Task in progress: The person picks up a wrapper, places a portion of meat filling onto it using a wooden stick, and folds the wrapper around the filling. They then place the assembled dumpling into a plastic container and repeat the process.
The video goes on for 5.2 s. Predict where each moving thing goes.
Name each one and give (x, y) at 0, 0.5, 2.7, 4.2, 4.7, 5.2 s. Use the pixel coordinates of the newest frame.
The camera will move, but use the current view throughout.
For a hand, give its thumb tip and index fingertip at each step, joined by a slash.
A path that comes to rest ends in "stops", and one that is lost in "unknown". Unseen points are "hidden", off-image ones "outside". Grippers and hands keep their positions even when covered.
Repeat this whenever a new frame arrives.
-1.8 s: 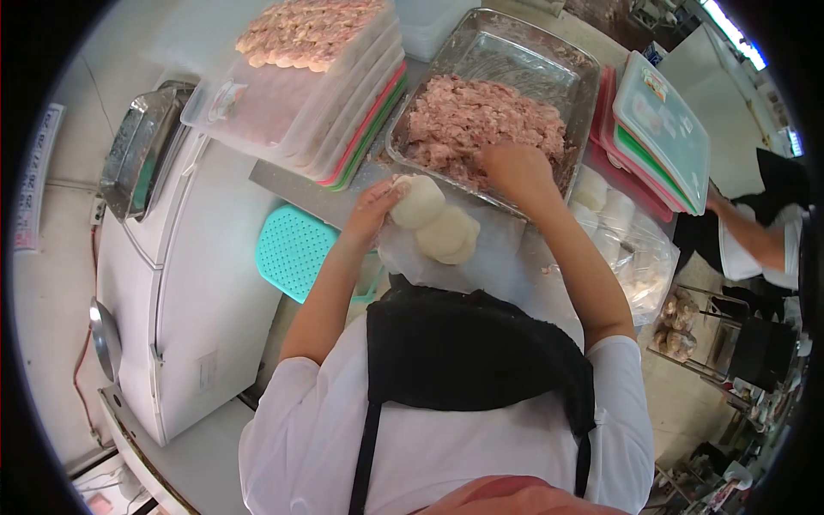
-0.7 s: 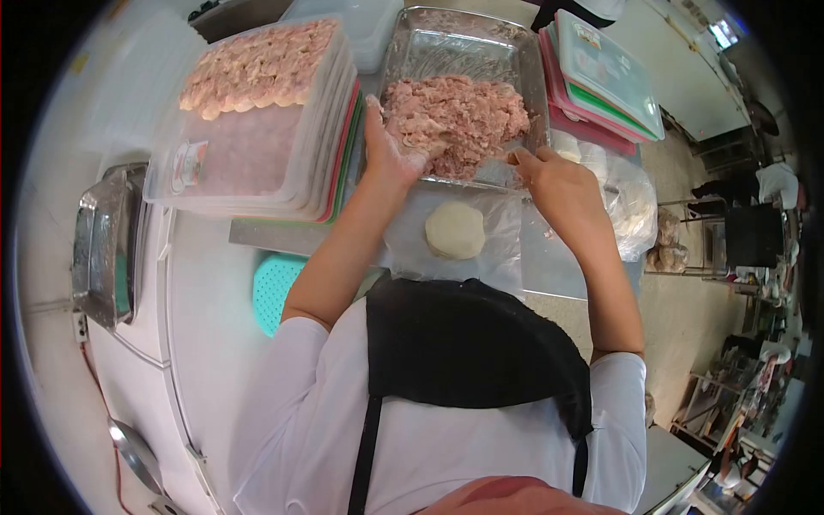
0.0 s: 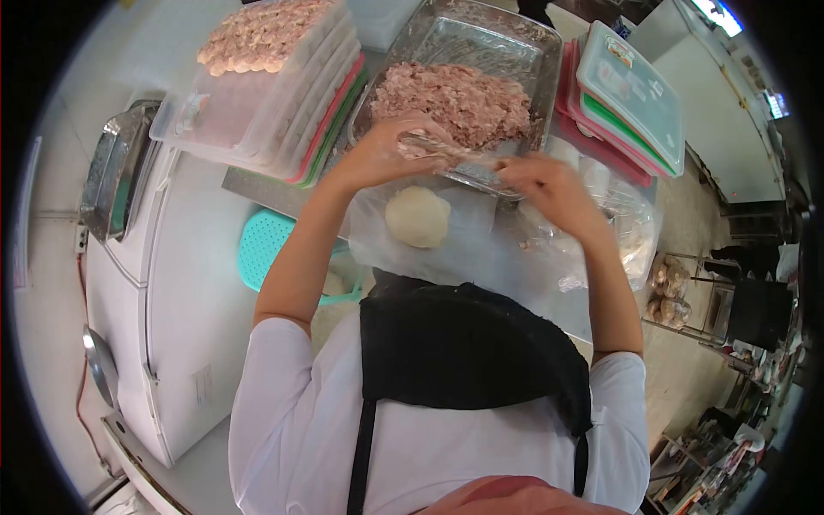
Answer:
wooden filling stick: (466, 154) (501, 140) (438, 262) (476, 173) (456, 171) (425, 158)
round wrapper / dumpling: (415, 143) (424, 123) hidden hidden hidden hidden
round wrapper / dumpling: hidden hidden hidden (414, 211) (379, 191) (374, 187)
left hand: (428, 169)/(437, 120) (446, 143)/(438, 112) (203, 67)/(207, 38) (397, 191)/(402, 189) (369, 180)/(389, 170) (370, 170)/(386, 168)
right hand: (516, 177)/(509, 176) (527, 156)/(526, 146) (432, 299)/(438, 285) (502, 174)/(510, 174) (474, 174)/(486, 184) (438, 160)/(455, 171)

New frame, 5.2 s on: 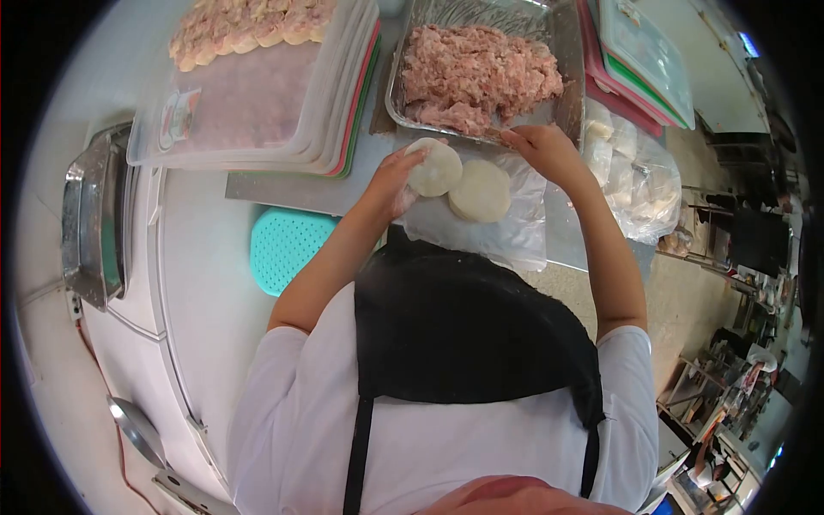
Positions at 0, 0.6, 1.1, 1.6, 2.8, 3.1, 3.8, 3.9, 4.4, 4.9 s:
wooden filling stick: (487, 131) (504, 109) (495, 131) (547, 107) (545, 130) (555, 120) (546, 111) (547, 114) (566, 111) (531, 127)
round wrapper / dumpling: (434, 167) (460, 105) (454, 101) (438, 90) (515, 115) (497, 106) (500, 96) (494, 100) (481, 100) (447, 115)
left hand: (428, 149)/(442, 144) (433, 77)/(459, 76) (416, 62)/(469, 74) (460, 107)/(464, 69) (539, 137)/(528, 96) (517, 125)/(501, 84) (532, 122)/(521, 80) (518, 120)/(508, 77) (506, 123)/(495, 90) (491, 139)/(467, 101)
right hand: (506, 134)/(518, 143) (515, 125)/(512, 108) (536, 167)/(533, 152) (587, 148)/(584, 138) (585, 158)/(572, 148) (598, 138)/(589, 124) (587, 135)/(575, 129) (589, 131)/(578, 125) (599, 129)/(593, 120) (584, 162)/(579, 139)

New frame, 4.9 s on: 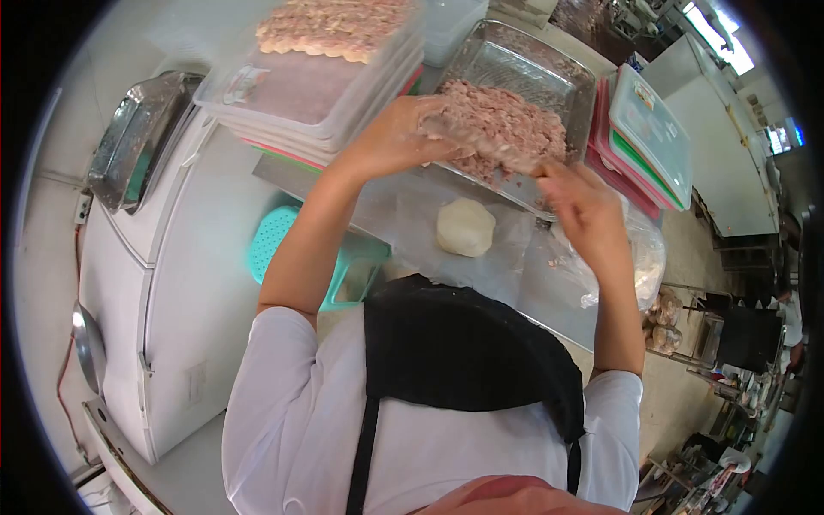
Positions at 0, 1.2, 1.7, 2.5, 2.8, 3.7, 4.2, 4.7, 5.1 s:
wooden filling stick: (502, 153) (499, 155) (532, 177) (521, 186) (523, 172) (484, 169) (467, 161) (517, 145) (532, 154)
round wrapper / dumpling: (435, 129) (247, 42) stops
round wrapper / dumpling: hidden hidden hidden hidden hidden (446, 197) (443, 193) (487, 122) (494, 135)
left hand: (464, 152)/(454, 124) (242, 53)/(245, 34) (251, 47)/(257, 20) (477, 237)/(483, 219) (477, 228)/(486, 209) (439, 202)/(447, 182) (435, 188)/(450, 176) (448, 83)/(494, 86) (462, 99)/(484, 97)
right hand: (543, 187)/(544, 169) (501, 189)/(500, 185) (552, 198)/(559, 199) (540, 200)/(545, 201) (536, 179)/(541, 182) (499, 171)/(510, 183) (482, 161)/(488, 170) (528, 156)/(524, 150) (560, 176)/(559, 162)

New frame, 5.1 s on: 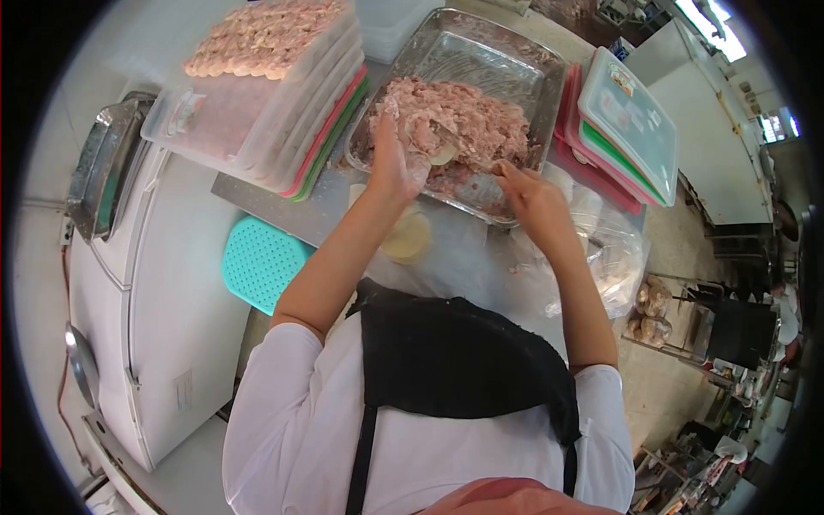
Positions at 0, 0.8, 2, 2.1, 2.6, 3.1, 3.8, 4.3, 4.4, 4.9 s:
wooden filling stick: (474, 158) (457, 149) (516, 160) (479, 170) (513, 175) (497, 170) (412, 141) (425, 174) (439, 189) (453, 177)
round wrapper / dumpling: (429, 140) (409, 130) (431, 139) (440, 146) (429, 140) (417, 155) (189, 106) (271, 88) stops
left hand: (388, 106)/(418, 98) (375, 88)/(418, 86) (441, 163)/(448, 121) (451, 173)/(459, 135) (444, 173)/(435, 126) (429, 185)/(428, 137) (201, 129)/(203, 98) (269, 103)/(279, 55) (269, 105)/(281, 59) (258, 83)/(271, 37)
right hand: (506, 182)/(507, 165) (497, 180)/(493, 158) (541, 189)/(535, 178) (512, 205)/(508, 189) (539, 194)/(540, 183) (536, 203)/(540, 180) (417, 170)/(424, 154) (420, 222)/(424, 212) (432, 235)/(433, 224) (461, 212)/(464, 203)

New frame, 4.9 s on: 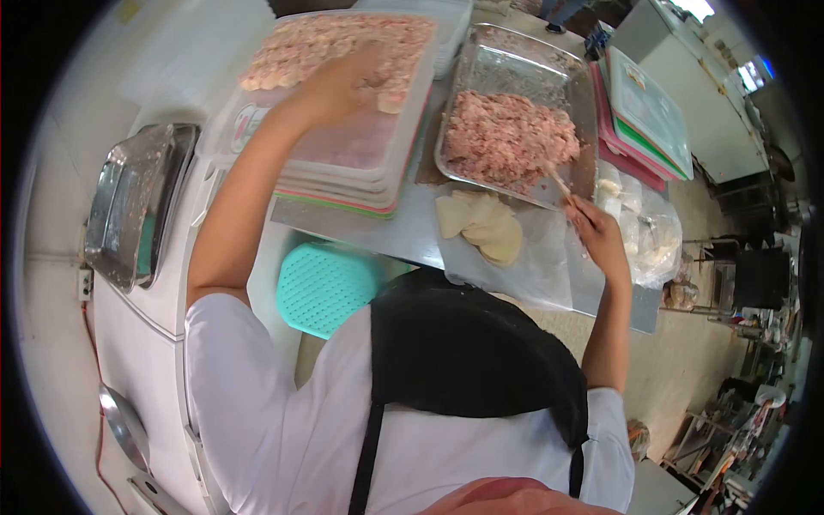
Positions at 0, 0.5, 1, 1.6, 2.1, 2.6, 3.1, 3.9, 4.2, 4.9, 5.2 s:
wooden filling stick: (558, 180) (545, 196) (560, 184) (547, 198) (500, 179) (519, 167) (553, 151) (604, 157) (585, 167) (580, 188) (581, 184)
round wrapper / dumpling: hidden hidden (505, 219) (492, 224) (464, 207) (476, 193) (525, 131) (569, 143) (548, 155) (555, 173) (524, 168)
left hand: (368, 92)/(378, 44) (497, 192)/(500, 182) (503, 233)/(497, 217) (476, 224)/(475, 219) (457, 207)/(456, 197) (467, 184)/(477, 185) (471, 97)/(521, 97) (580, 158)/(574, 107) (558, 177)/(552, 137) (569, 199)/(574, 159) (543, 200)/(531, 160)
right hand: (572, 210)/(567, 202) (570, 206)/(575, 209) (584, 187)/(586, 191) (565, 206)/(572, 210) (522, 183)/(533, 190) (534, 172)/(529, 183) (572, 173)/(569, 160) (631, 181)/(617, 175) (612, 181)/(602, 169) (612, 213)/(603, 202) (620, 207)/(616, 188)

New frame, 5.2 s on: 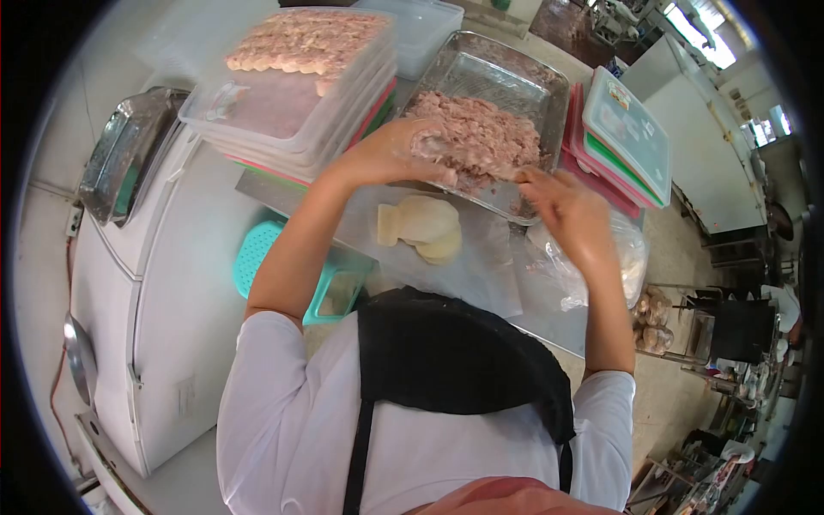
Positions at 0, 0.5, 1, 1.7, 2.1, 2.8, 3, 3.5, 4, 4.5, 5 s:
wooden filling stick: (489, 166) (449, 152) (488, 196) (511, 176) (504, 184) (490, 199) (479, 190) (446, 164) (491, 137) (509, 148) (504, 164)
round wrapper / dumpling: (431, 148) (259, 104) (307, 80) stops
round wrapper / dumpling: hidden hidden hidden hidden hidden (469, 263) (463, 259) (395, 170) (430, 124) (448, 123) (474, 147)
left hand: (446, 180)/(444, 143) (271, 127)/(273, 87) (305, 86)/(310, 52) (415, 198)/(421, 177) (425, 219)/(426, 209) (461, 258)/(467, 248) (466, 245)/(471, 236) (388, 154)/(407, 154) (393, 87)/(433, 91) (437, 83)/(458, 89) (481, 160)/(489, 137)
right hand: (535, 193)/(534, 174) (459, 185)/(466, 166) (490, 251)/(489, 241) (535, 189)/(539, 193) (542, 195)/(542, 195) (510, 206)/(521, 210) (498, 198)/(505, 208) (463, 170)/(466, 180) (505, 163)/(510, 151) (538, 167)/(533, 153) (534, 186)/(524, 177)

